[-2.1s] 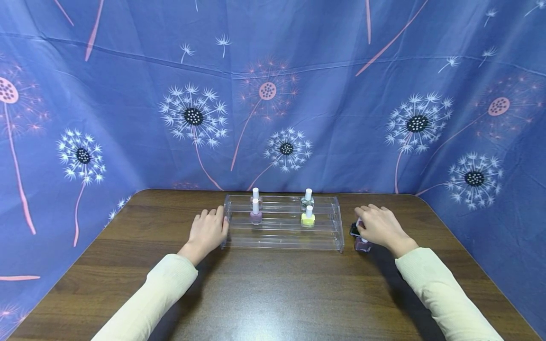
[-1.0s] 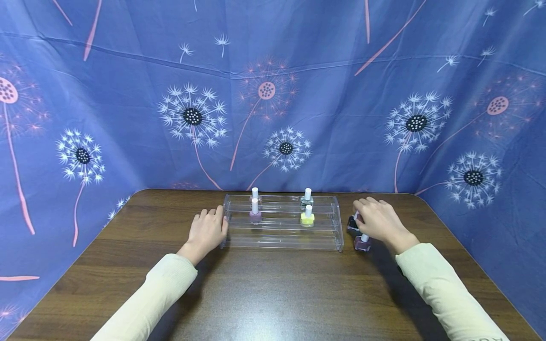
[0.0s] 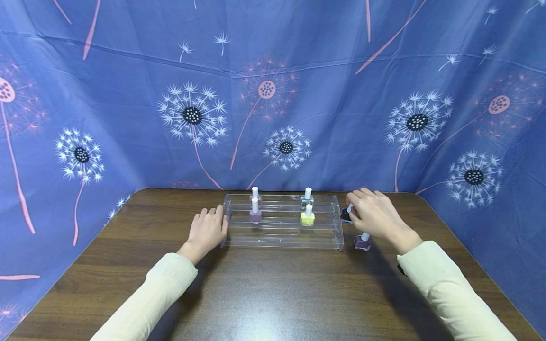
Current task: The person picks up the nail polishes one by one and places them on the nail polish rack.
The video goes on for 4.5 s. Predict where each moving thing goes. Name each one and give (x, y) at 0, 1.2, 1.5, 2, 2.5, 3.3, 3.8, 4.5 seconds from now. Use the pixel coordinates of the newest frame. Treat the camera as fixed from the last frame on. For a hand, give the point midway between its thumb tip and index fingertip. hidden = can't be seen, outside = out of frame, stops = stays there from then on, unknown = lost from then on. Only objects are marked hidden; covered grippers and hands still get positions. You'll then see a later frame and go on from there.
black nail polish bottle: (347, 214) (316, 227) (305, 229) (288, 232) (272, 230) (253, 230) (251, 234) (250, 234)
right hand: (360, 209) (328, 223) (317, 225) (297, 225) (281, 224) (259, 225) (256, 230) (255, 228)

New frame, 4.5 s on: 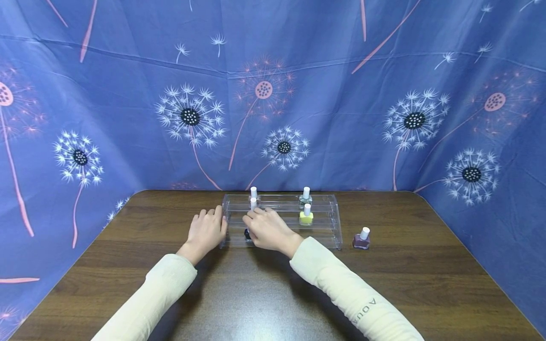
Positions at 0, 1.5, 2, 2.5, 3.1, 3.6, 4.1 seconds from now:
right hand: (253, 227) (274, 224) (290, 228) (310, 231) (330, 228) (346, 227) (359, 231)

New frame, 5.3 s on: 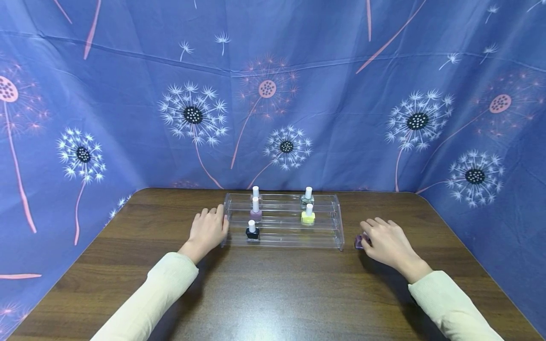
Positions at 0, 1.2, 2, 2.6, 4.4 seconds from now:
dark purple nail polish bottle: (362, 242) (362, 235) (353, 225) (338, 225) (306, 234)
right hand: (371, 236) (374, 231) (365, 220) (350, 222) (315, 230)

